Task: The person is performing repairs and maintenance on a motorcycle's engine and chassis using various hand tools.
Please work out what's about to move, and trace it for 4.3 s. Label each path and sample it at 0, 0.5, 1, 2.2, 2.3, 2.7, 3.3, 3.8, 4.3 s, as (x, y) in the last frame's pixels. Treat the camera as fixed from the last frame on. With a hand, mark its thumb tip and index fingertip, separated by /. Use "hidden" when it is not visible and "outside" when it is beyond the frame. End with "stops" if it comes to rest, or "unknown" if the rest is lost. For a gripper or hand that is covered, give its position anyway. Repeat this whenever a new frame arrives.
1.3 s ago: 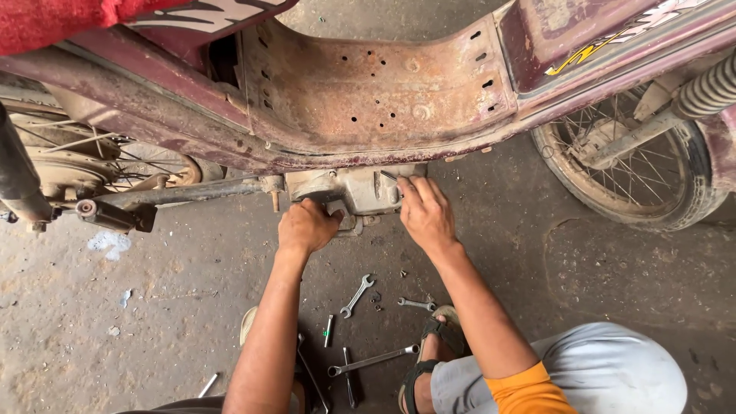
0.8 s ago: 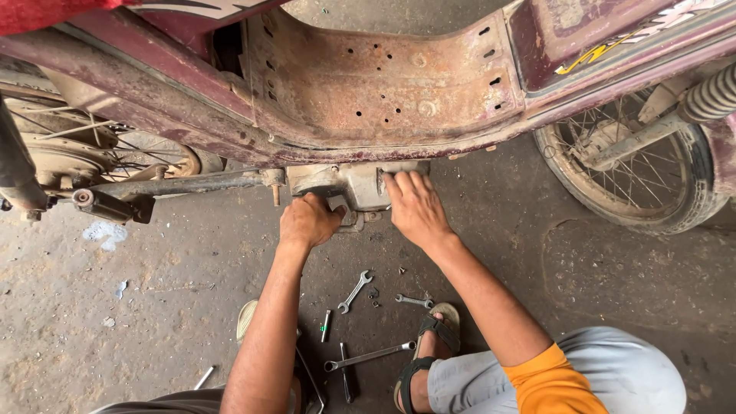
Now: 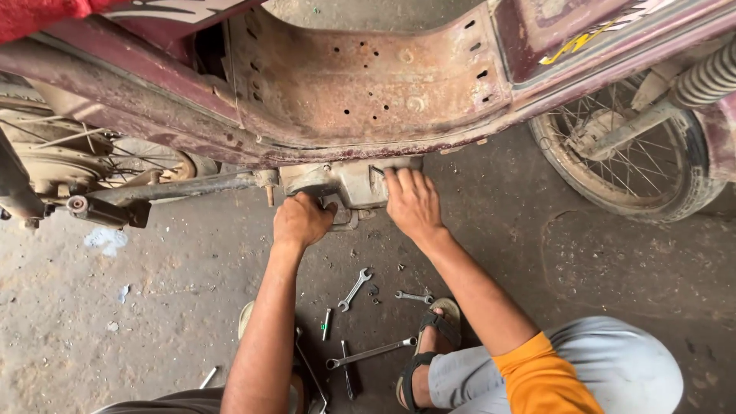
left hand: (335, 205)/(315, 212) (335, 206)/(316, 210) (335, 204)/(317, 212) (334, 207)/(316, 211) (333, 208)/(316, 211) (335, 208)/(318, 211) (335, 207)/(318, 211) (333, 205)/(317, 206) (296, 199)/(306, 206)
right hand: (397, 184)/(388, 168) (395, 182)/(389, 174) (402, 184)/(385, 169) (395, 190)/(381, 170) (397, 186)/(383, 170) (388, 188)/(378, 167) (396, 187)/(381, 174) (406, 205)/(389, 203) (424, 247)/(412, 244)

